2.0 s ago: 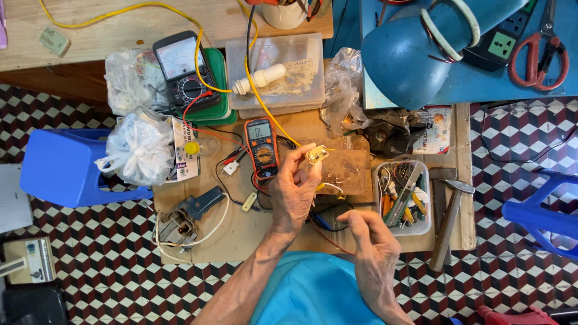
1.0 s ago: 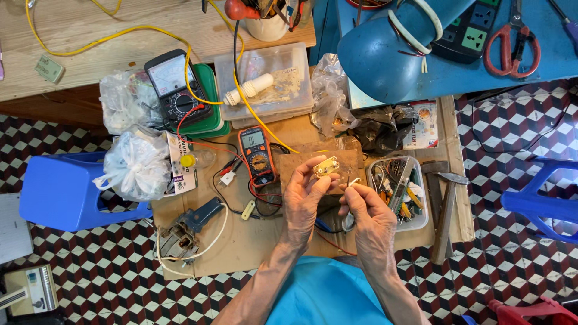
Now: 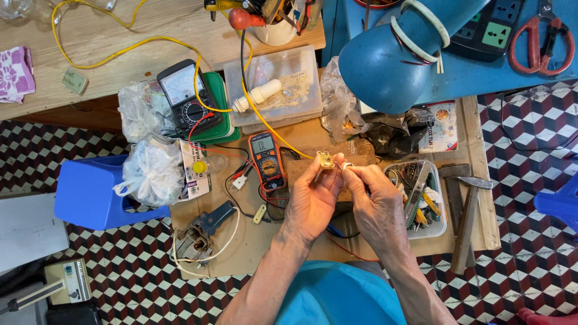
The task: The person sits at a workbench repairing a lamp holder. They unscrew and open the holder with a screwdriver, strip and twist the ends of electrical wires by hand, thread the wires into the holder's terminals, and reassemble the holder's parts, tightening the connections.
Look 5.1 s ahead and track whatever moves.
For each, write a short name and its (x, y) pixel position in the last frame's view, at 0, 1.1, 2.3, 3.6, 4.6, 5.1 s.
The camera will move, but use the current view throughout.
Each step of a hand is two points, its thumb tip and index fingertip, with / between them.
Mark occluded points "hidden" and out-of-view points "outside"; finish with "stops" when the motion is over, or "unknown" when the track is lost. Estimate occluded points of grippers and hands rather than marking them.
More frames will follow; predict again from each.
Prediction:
cream oval lamp holder body with brass terminals: (325, 161) (328, 172) (328, 168) (285, 169) (288, 173) (288, 175)
short white wire with stripped ends: (346, 166) (352, 171) (354, 186) (319, 179) stops
left hand: (314, 160)/(325, 156) (317, 169)/(320, 164) (317, 184)/(329, 159) (283, 166)/(279, 157) (283, 168)/(287, 161) (283, 169)/(287, 162)
right hand: (349, 174)/(346, 169) (352, 177)/(350, 178) (355, 193)/(350, 194) (316, 193)/(315, 187) (314, 194)/(312, 189) (313, 196)/(311, 191)

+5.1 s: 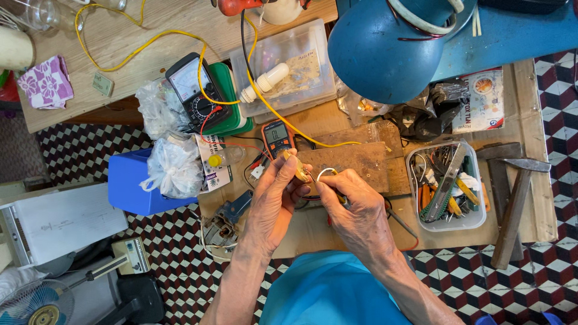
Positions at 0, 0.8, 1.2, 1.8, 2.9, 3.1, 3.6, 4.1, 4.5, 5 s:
cream oval lamp holder body with brass terminals: (295, 167) (299, 168) (312, 167) (331, 173) (335, 171) (333, 172) (330, 174) (330, 171) (339, 176) (342, 187)
short white wire with stripped ends: (325, 172) (329, 171) (349, 167) (363, 163) (357, 160) (358, 160) (358, 161) (364, 159) (365, 163) (375, 177)
left hand: (288, 162)/(295, 152) (284, 161)/(302, 155) (306, 171)/(310, 150) (334, 185)/(334, 161) (339, 180)/(330, 162) (337, 181)/(329, 160) (336, 180)/(331, 164) (334, 178)/(325, 159) (339, 186)/(341, 170) (338, 207)/(337, 173)
right hand: (321, 190)/(319, 184) (324, 187)/(323, 181) (345, 177)/(341, 173) (358, 176)/(356, 167) (350, 170)/(349, 166) (350, 173)/(350, 168) (346, 177)/(349, 169) (355, 171)/(356, 165) (367, 169)/(359, 168) (369, 192)/(366, 178)

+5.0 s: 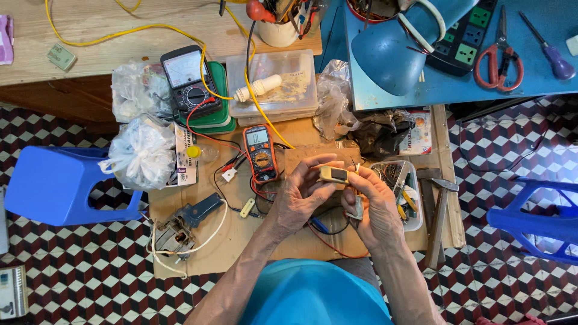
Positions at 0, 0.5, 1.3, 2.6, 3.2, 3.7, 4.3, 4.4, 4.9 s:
cream oval lamp holder body with brass terminals: (333, 174) (348, 155) (372, 141) (362, 141) (361, 142) (359, 146) (358, 153) stops
short white wire with stripped ends: (358, 169) (369, 162) (388, 169) (376, 173) (376, 174) (375, 176) (376, 182) stops
left hand: (331, 187)/(333, 160) (340, 159)/(347, 139) (368, 157)/(365, 149) (360, 157)/(358, 147) (360, 158)/(359, 149) (358, 160)/(352, 154) (356, 164)/(354, 158) (356, 161)/(354, 157) (356, 159)/(353, 155)
right hand: (354, 179)/(349, 171) (358, 170)/(358, 160) (386, 149)/(377, 152) (374, 149)/(366, 149) (375, 147)/(366, 151) (373, 151)/(365, 155) (373, 152)/(367, 159) stops

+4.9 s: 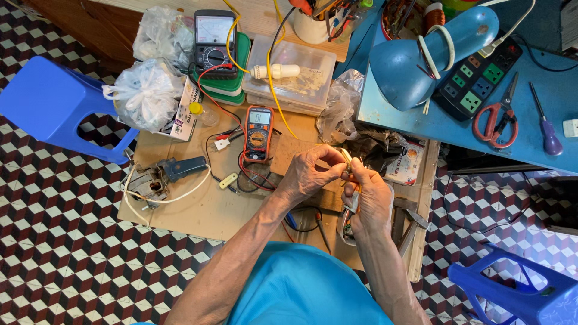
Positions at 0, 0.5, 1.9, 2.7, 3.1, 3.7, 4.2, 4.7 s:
cream oval lamp holder body with brass terminals: (347, 159) (347, 161) (364, 148) (370, 144) (371, 145) (369, 141) stops
short white wire with stripped ends: (356, 192) (355, 196) (368, 183) (374, 167) (377, 168) (372, 170) stops
left hand: (343, 166)/(341, 162) (340, 167)/(340, 164) (355, 156)/(354, 150) (363, 142)/(364, 136) (366, 144)/(367, 137) (365, 145)/(364, 139) stops
right hand: (359, 163)/(357, 172) (358, 163)/(354, 172) (374, 156)/(367, 157) (379, 141)/(374, 146) (381, 142)/(374, 145) (379, 148)/(372, 144) (381, 147)/(369, 144) (379, 143)/(368, 143)

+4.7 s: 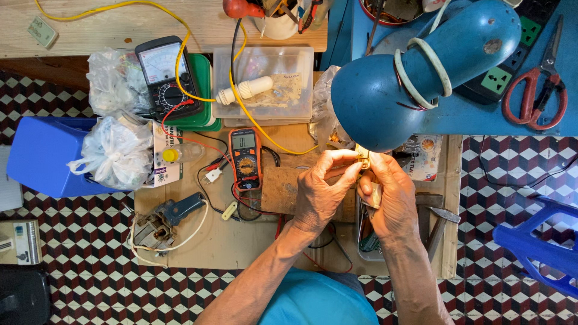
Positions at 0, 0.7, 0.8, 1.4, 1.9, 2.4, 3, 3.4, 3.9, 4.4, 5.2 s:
cream oval lamp holder body with brass terminals: (363, 156) (361, 161) (358, 162) (340, 165) (341, 170) (339, 171) (338, 174) (338, 177) (333, 180) (327, 183) (323, 186)
short white wire with stripped ends: (374, 190) (372, 189) (373, 190) (378, 164) (371, 166) (369, 166) (367, 169) (369, 172) (364, 175) (358, 179) (356, 182)
left hand: (359, 167)/(354, 157) (336, 150)/(350, 142) (340, 154)/(354, 145) (335, 157)/(341, 153) (336, 161)/(341, 158) (332, 161)/(340, 159) (335, 164)/(340, 161) (336, 166)/(342, 164) (331, 169)/(338, 167) (326, 174)/(334, 171) (326, 190)/(333, 171)
right hand: (380, 157)/(366, 156) (377, 160)/(361, 157) (377, 162)/(360, 160) (363, 170)/(362, 160) (361, 173)/(355, 168) (361, 175)/(352, 170) (354, 175)/(353, 174) (358, 180)/(354, 175) (351, 181)/(349, 179) (344, 187)/(344, 183) (342, 193)/(343, 186)

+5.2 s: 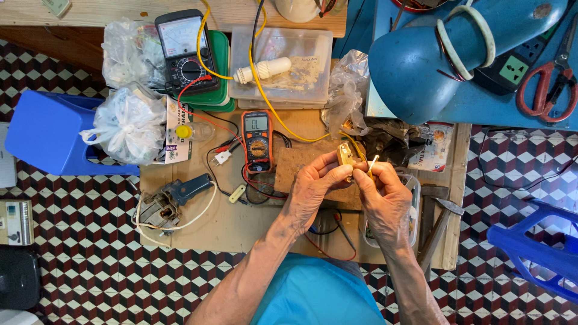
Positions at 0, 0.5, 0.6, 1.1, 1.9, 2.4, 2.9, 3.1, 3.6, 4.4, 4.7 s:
cream oval lamp holder body with brass terminals: (346, 160) (345, 162) (343, 163) (337, 164) (331, 165) (313, 173) (311, 168) stops
short white wire with stripped ends: (372, 163) (372, 166) (371, 166) (366, 167) (364, 169) (362, 173) (362, 175) (358, 175) stops
left hand: (344, 169)/(349, 152) (346, 176)/(346, 156) (344, 176)/(344, 157) (337, 172)/(340, 156) (329, 169)/(339, 161) (313, 174)/(310, 165) (304, 169)/(299, 161) (323, 184)/(327, 173) (329, 191)/(332, 182) stops
right hand: (357, 174)/(358, 168) (360, 172)/(358, 171) (358, 173)/(356, 171) (354, 173)/(352, 173) (354, 175)/(350, 174) (353, 177)/(348, 176) (354, 180)/(348, 181) (348, 182)/(342, 183) (345, 186)/(338, 186) stops

